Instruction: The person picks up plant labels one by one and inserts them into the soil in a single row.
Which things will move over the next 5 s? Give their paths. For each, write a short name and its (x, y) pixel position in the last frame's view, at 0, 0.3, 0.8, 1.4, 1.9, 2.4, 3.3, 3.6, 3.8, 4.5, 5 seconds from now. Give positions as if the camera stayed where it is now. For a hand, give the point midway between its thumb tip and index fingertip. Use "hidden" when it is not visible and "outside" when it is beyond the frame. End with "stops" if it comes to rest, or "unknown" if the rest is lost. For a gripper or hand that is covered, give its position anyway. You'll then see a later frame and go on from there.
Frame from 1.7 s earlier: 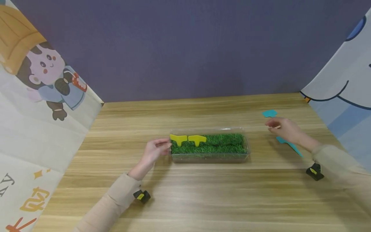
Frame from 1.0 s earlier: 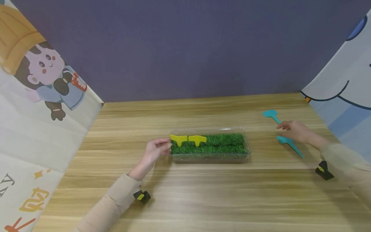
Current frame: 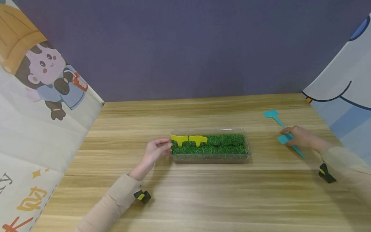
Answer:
teal T-shaped plant label: (289, 141) (289, 141) (289, 141) (288, 141) (288, 141) (289, 142) (274, 129) (270, 125) (267, 124) (250, 125) (237, 128)

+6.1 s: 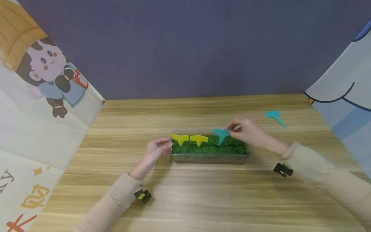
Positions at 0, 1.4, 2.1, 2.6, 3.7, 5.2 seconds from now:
teal T-shaped plant label: (222, 135) (217, 143) (216, 144) (216, 144) (217, 144) (219, 140)
right hand: (230, 132) (224, 141) (222, 143) (223, 143) (224, 143) (263, 117)

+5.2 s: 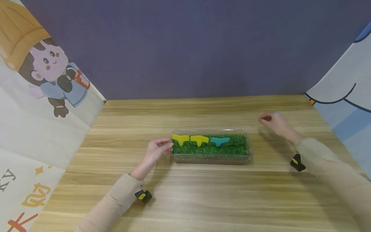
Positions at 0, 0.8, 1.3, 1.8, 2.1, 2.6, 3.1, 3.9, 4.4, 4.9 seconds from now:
right hand: (263, 119) (272, 114) (276, 113) (274, 114) (272, 113) (271, 114) (270, 116) (273, 117) (278, 117) (281, 116)

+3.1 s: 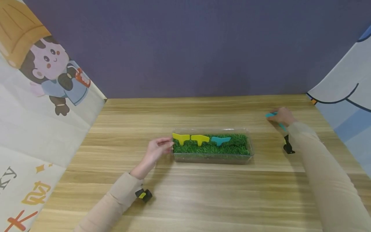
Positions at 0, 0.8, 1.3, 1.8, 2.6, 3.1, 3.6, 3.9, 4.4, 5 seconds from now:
teal T-shaped plant label: (275, 118) (277, 121) (278, 121) (277, 121) (273, 115) (268, 110) (266, 110) (264, 110) (257, 117) (249, 125)
right hand: (272, 115) (274, 116) (280, 116) (283, 115) (279, 107) (276, 103) (276, 103) (274, 105) (267, 113) (259, 123)

